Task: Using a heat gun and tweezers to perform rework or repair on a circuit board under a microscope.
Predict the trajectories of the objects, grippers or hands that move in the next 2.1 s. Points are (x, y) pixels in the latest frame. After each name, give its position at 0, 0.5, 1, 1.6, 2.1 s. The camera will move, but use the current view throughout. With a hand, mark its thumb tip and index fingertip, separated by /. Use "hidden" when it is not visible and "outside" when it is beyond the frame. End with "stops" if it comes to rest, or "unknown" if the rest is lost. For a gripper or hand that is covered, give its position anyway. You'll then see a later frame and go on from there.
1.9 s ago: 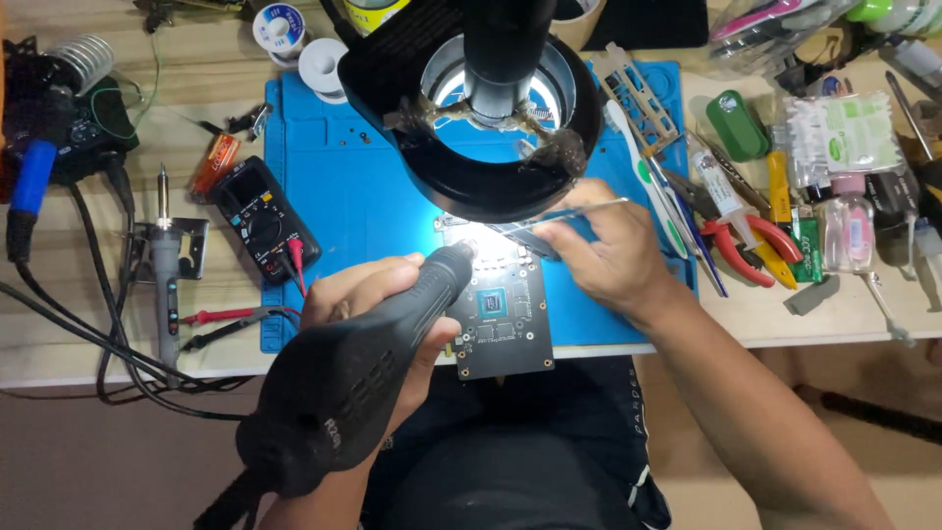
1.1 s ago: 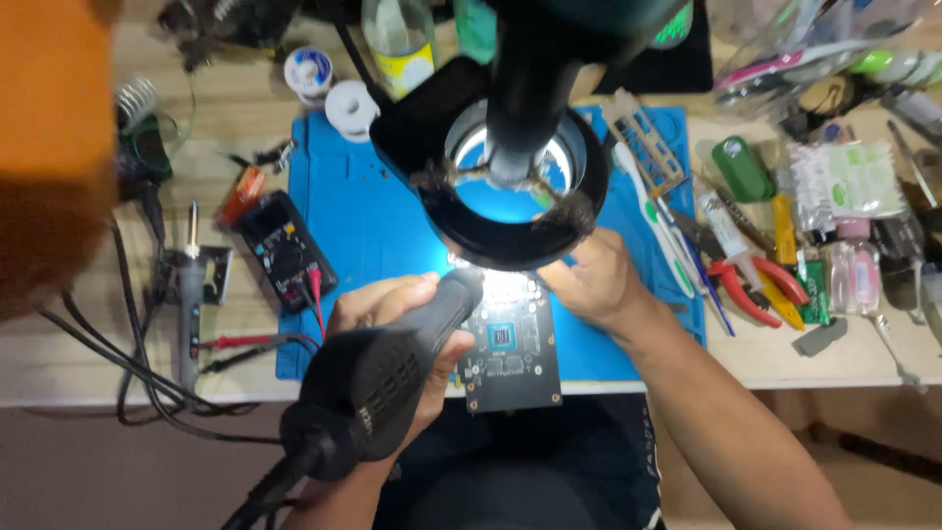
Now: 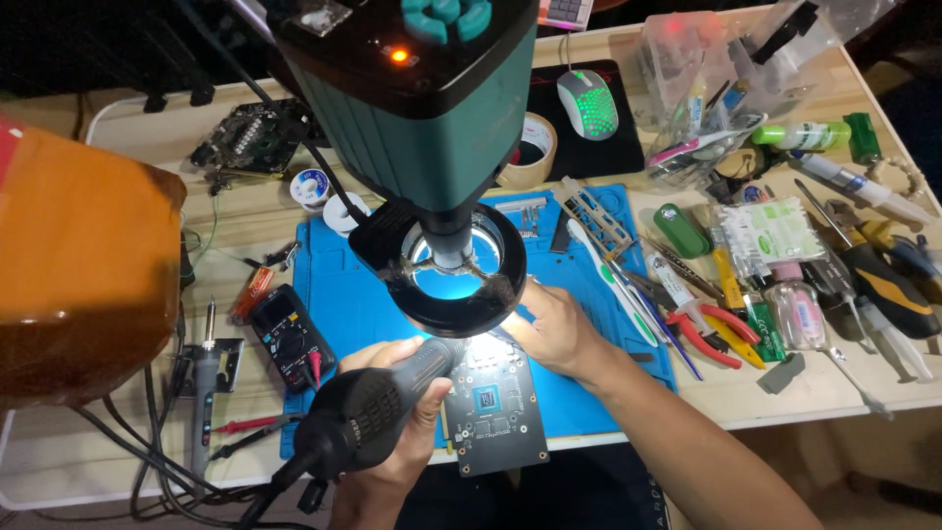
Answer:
black heat gun: (380, 405) (369, 481) outside outside outside
metal tweezers: hidden (552, 282) (582, 310) (621, 345) (587, 397)
left hand: (445, 384)/(413, 343) (433, 442)/(394, 394) outside outside outside
right hand: (494, 315)/(484, 289) (536, 289)/(539, 274) (722, 363)/(717, 387) (633, 368)/(631, 333) outside/(606, 520)

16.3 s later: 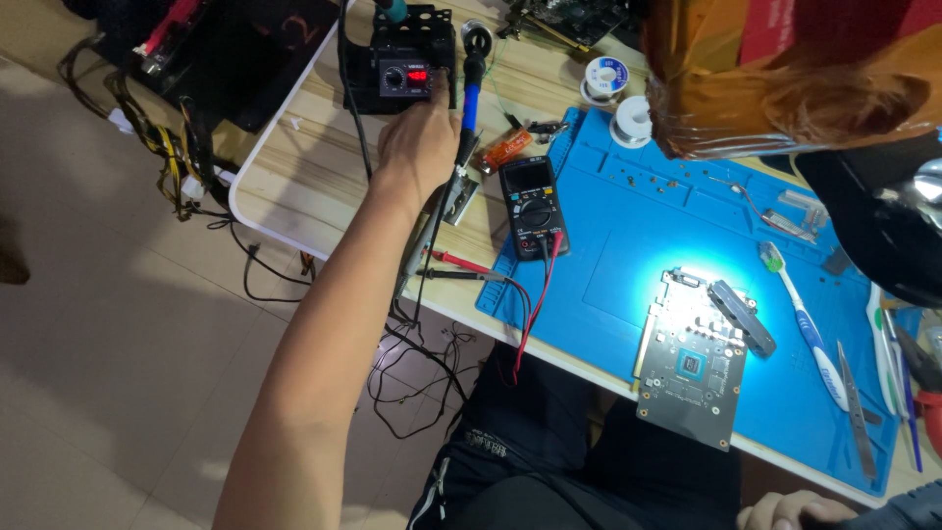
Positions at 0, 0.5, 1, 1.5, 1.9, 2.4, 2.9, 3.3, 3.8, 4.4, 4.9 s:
black heat gun: hidden outside outside outside outside (693, 500) (665, 349) (662, 362) (690, 364) (703, 373) (683, 356)
metal tweezers: (855, 409) (855, 409) (855, 409) (855, 409) (855, 409) (855, 409) (851, 408) (866, 425) (887, 401) (889, 418) (855, 327)
blue and white toothbrush with green bristles: (805, 324) (805, 324) (805, 324) (805, 324) (805, 324) (805, 324) (805, 324) (805, 324) (805, 324) (805, 324) (826, 332)
left hand: (454, 108)/(440, 67) (423, 119)/(433, 83) (550, 489)/(591, 466) outside/(671, 509) outside outside/(656, 511) (675, 368)/(630, 324) (674, 378)/(667, 329) (711, 389)/(688, 333) (741, 398)/(720, 330) (743, 367)/(723, 308)

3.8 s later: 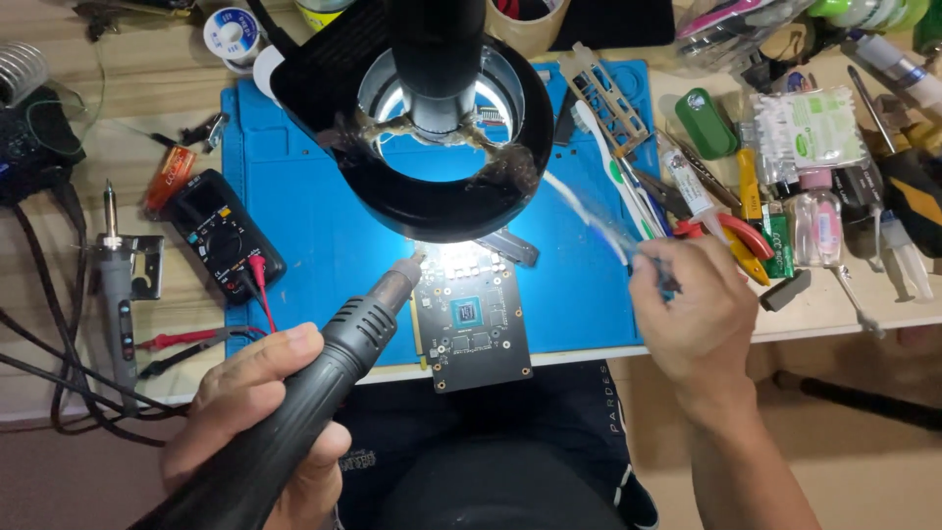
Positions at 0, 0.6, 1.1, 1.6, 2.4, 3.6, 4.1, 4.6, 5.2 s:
black heat gun: (287, 424) (313, 422) (295, 407) (300, 395) (325, 401) (330, 433) (341, 416) (320, 380) (339, 338)
metal tweezers: (645, 259) (637, 285) (577, 208) hidden hidden hidden hidden hidden hidden
blue and white toothbrush with green bristles: (581, 211) (581, 211) (582, 217) (583, 223) (679, 136) stops
left hand: (340, 428)/(268, 390) (385, 413)/(327, 352) (396, 365)/(340, 314) (384, 357)/(328, 315) (419, 362)/(397, 341) (419, 375)/(356, 335) (426, 358)/(359, 312) (412, 331)/(356, 291) (419, 316)/(373, 267)
right hand: (647, 259)/(645, 247) (639, 280)/(646, 268) (538, 220)/(533, 216) (617, 225)/(605, 221) (701, 178)/(741, 184) (527, 178)/(524, 166) (498, 212)/(501, 195) (490, 223)/(487, 201) (494, 220)/(492, 189)

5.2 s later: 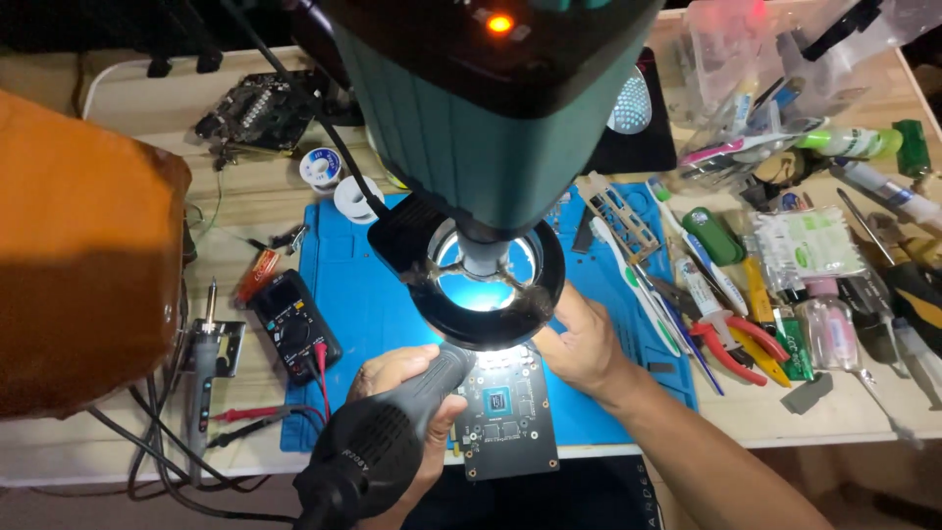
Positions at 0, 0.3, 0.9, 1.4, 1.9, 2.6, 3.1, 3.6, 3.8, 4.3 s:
black heat gun: (395, 420) (393, 420) (393, 418) (402, 416) (411, 419) (414, 422) (394, 436) (399, 431) (396, 431) (397, 421)
left hand: (461, 404)/(424, 360) (463, 401)/(427, 362) (465, 397)/(427, 354) (467, 397)/(431, 354) (478, 397)/(447, 358) (480, 403)/(449, 363) (469, 405)/(436, 362) (470, 398)/(435, 355) stops
right hand: (524, 316)/(523, 290) (518, 314)/(511, 294) (516, 317)/(512, 294) (517, 317)/(512, 299) (518, 316)/(510, 291) (515, 315)/(511, 301) (513, 315)/(511, 287) (517, 319)/(515, 295) (521, 317)/(516, 294) (516, 316)/(507, 301)

